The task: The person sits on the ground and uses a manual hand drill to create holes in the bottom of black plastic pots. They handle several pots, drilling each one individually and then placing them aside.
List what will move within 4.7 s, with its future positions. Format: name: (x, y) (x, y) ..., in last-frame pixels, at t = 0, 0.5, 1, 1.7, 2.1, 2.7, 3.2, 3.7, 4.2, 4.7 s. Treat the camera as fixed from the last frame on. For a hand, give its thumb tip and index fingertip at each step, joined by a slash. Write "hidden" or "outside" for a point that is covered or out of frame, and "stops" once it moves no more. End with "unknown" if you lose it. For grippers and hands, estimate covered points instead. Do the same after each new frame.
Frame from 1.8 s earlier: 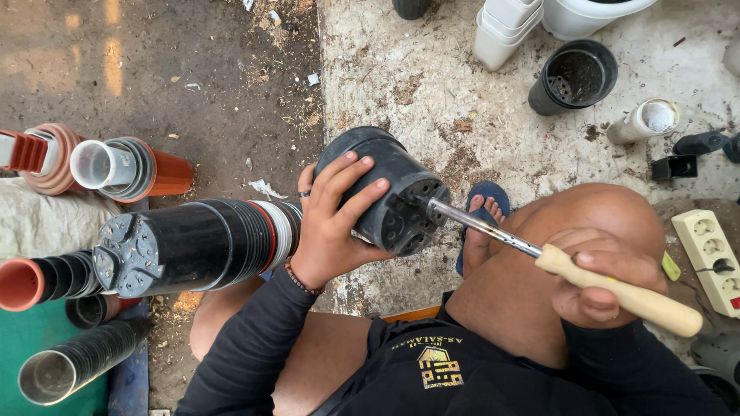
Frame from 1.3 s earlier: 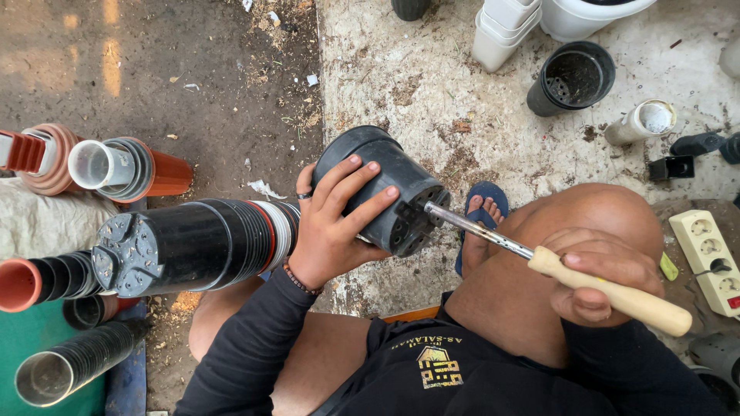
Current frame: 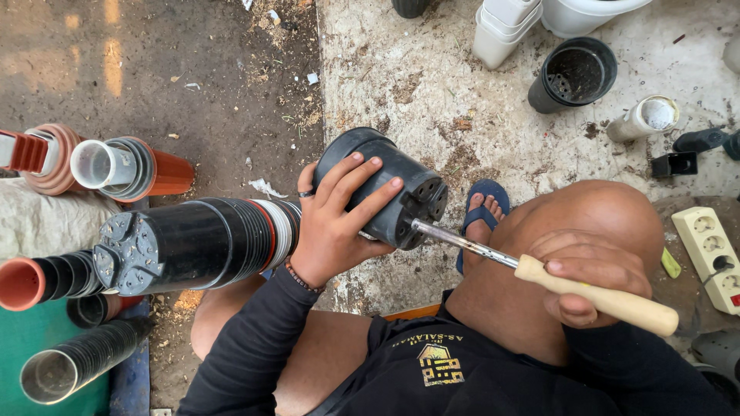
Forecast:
soldering iron with wooden handle: (534, 270) (537, 269) (536, 279) (532, 274) (552, 274) (527, 277) (548, 275) (533, 276) (567, 267) (582, 263)
left hand: (396, 241)/(398, 185) (398, 239)/(402, 184) (396, 238)/(394, 178) (398, 240)/(399, 182) (390, 237)/(381, 169) (388, 234)/(375, 168) (386, 232)/(366, 165) (388, 235)/(371, 171) (387, 240)/(364, 171) (393, 252)/(366, 177)
right hand: (575, 306)/(564, 259) (568, 304)/(563, 261) (575, 317)/(562, 272) (562, 303)/(558, 264) (593, 303)/(578, 261) (553, 308)/(543, 267) (587, 304)/(572, 264) (564, 307)/(552, 266) (611, 302)/(596, 259) (639, 306)/(626, 255)

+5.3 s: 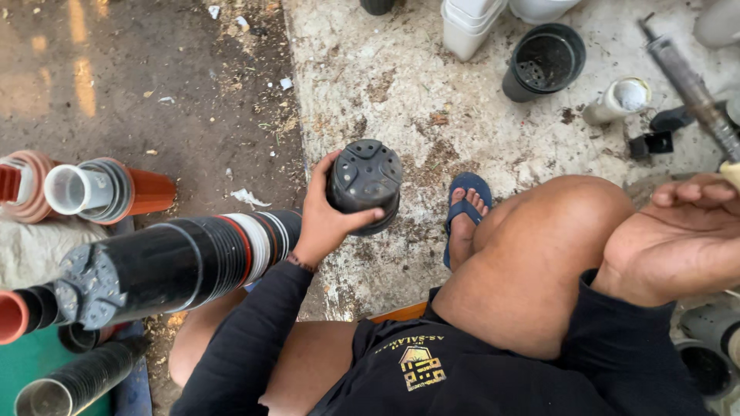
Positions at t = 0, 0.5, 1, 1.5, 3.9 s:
soldering iron with wooden handle: (711, 121) outside outside outside hidden
black plastic pot: (364, 185) (432, 143) (559, 38) (574, 45) (565, 26)
left hand: (381, 216)/(338, 151) (442, 183)/(420, 121) (558, 70)/(613, 33) (559, 77)/(599, 58) (228, 302)/(148, 260)
right hand: outside/(706, 209) outside outside outside unknown

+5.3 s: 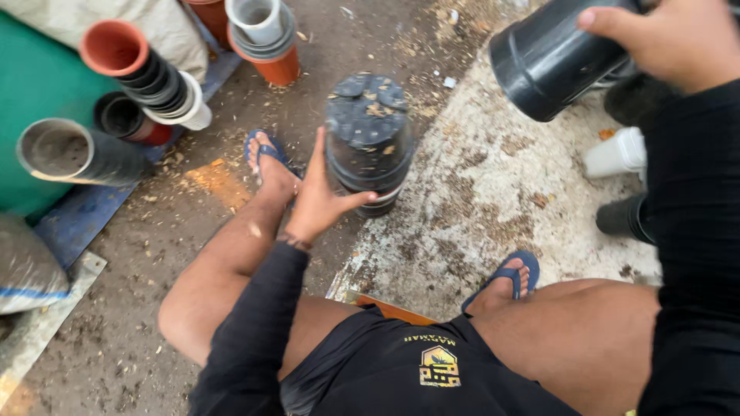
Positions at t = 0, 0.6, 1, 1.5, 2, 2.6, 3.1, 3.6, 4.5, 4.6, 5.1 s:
black plastic pot: (561, 55) (509, 156) (515, 144) (476, 184) (499, 176) (485, 174) (475, 166) (487, 175) (497, 152) (493, 157) (470, 148)
left hand: (373, 201)/(318, 131) (426, 252)/(416, 215) (464, 226)/(457, 197) (475, 134)/(496, 155) (485, 153)/(487, 143) (467, 130)/(476, 141) (482, 142)/(484, 120) (497, 170)/(493, 95) (506, 153)/(469, 96) (507, 156)/(471, 96) (502, 176)/(468, 95)
right hand: (578, 34)/(595, 15) (503, 142)/(515, 121) (566, 119)/(554, 109) (526, 131)/(501, 134) (487, 184)/(493, 153) (482, 203)/(476, 182) (471, 194)/(464, 180) (502, 187)/(500, 166) (478, 203)/(475, 177) (478, 207)/(475, 181) (504, 181)/(522, 154)

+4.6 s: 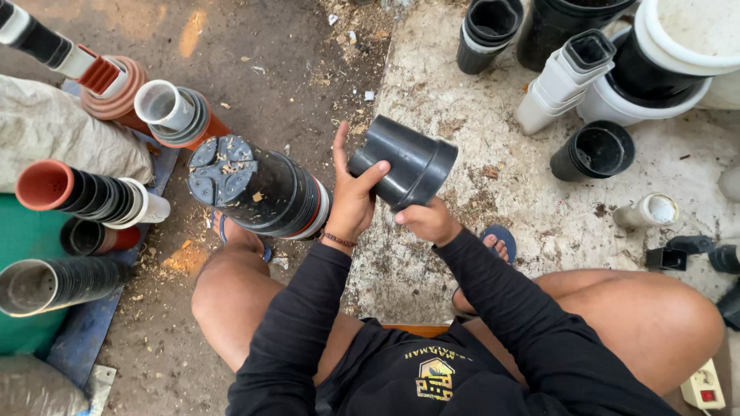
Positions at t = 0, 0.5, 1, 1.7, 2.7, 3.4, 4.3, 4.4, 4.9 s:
soldering iron with wooden handle: hidden hidden hidden hidden hidden (616, 337) (683, 271) (632, 282) (571, 289)
black plastic pot: (404, 164) (379, 164) (398, 167) (396, 163) (436, 200) (477, 190) (434, 179) (428, 178) (419, 178)
left hand: (385, 166)/(344, 124) (403, 181)/(335, 127) (419, 204)/(380, 138) (414, 197)/(383, 133) (440, 243)/(461, 191) (481, 219)/(465, 148) (440, 229)/(427, 149) (439, 226)/(421, 149) (433, 221)/(422, 161)
right hand: (398, 215)/(389, 193) (421, 181)/(428, 151) (452, 164)/(426, 128) (393, 242)/(396, 207) (560, 272)/(559, 266) (639, 358)/(591, 343) outside/(702, 301) (712, 321)/(677, 292) (636, 324)/(622, 291)

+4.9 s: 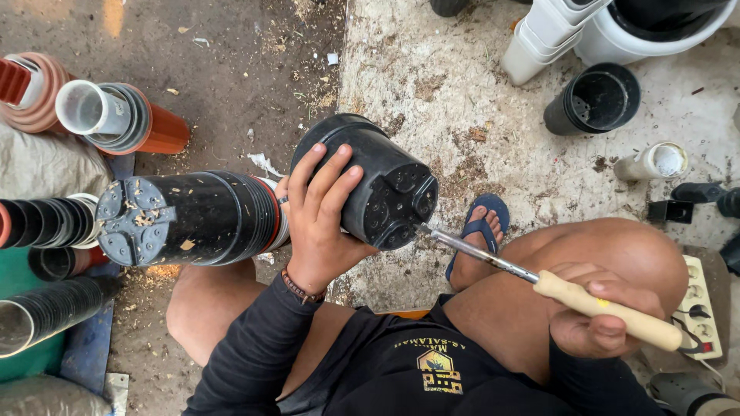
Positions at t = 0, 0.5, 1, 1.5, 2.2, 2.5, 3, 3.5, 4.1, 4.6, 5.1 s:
soldering iron with wooden handle: (550, 285) (541, 285) (534, 287) (534, 290) (535, 294) (536, 297) (569, 286) (554, 286) (557, 288) (571, 293) (559, 292)
black plastic pot: (364, 181) (368, 183) (371, 184) (372, 186) (379, 190) (379, 191) (385, 198) (389, 202) stops
left hand: (392, 222)/(358, 169) (396, 221)/(373, 180) (394, 221)/(378, 184) (398, 226)/(379, 182) (403, 235)/(388, 186) (403, 237)/(387, 186) (400, 237)/(392, 194) (404, 246)/(401, 200) (407, 252)/(404, 198) (403, 254)/(406, 202) (404, 255)/(411, 206)
right hand: (618, 331)/(609, 286) (602, 333)/(598, 288) (592, 335)/(583, 290) (585, 339)/(581, 294) (584, 342)/(579, 299) (586, 345)/(581, 302) (633, 342)/(633, 297) (608, 336)/(605, 291) (612, 337)/(610, 292) (637, 348)/(633, 302) (619, 344)/(607, 297)

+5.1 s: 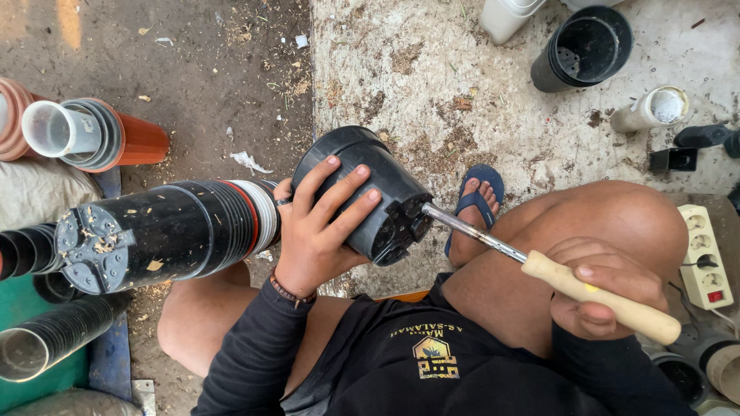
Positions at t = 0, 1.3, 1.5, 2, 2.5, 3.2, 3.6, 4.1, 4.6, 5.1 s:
soldering iron with wooden handle: (542, 267) (535, 267) (532, 267) (534, 266) (551, 267) (514, 271) (518, 272) (523, 272) (512, 280) (515, 281)
right hand: (605, 316)/(592, 266) (594, 318)/(587, 269) (586, 313)/(582, 267) (584, 312)/(584, 264) (607, 316)/(601, 267) (551, 315)/(550, 274) (557, 317)/(558, 275) (563, 317)/(562, 274) (555, 325)/(555, 281) (559, 325)/(552, 282)

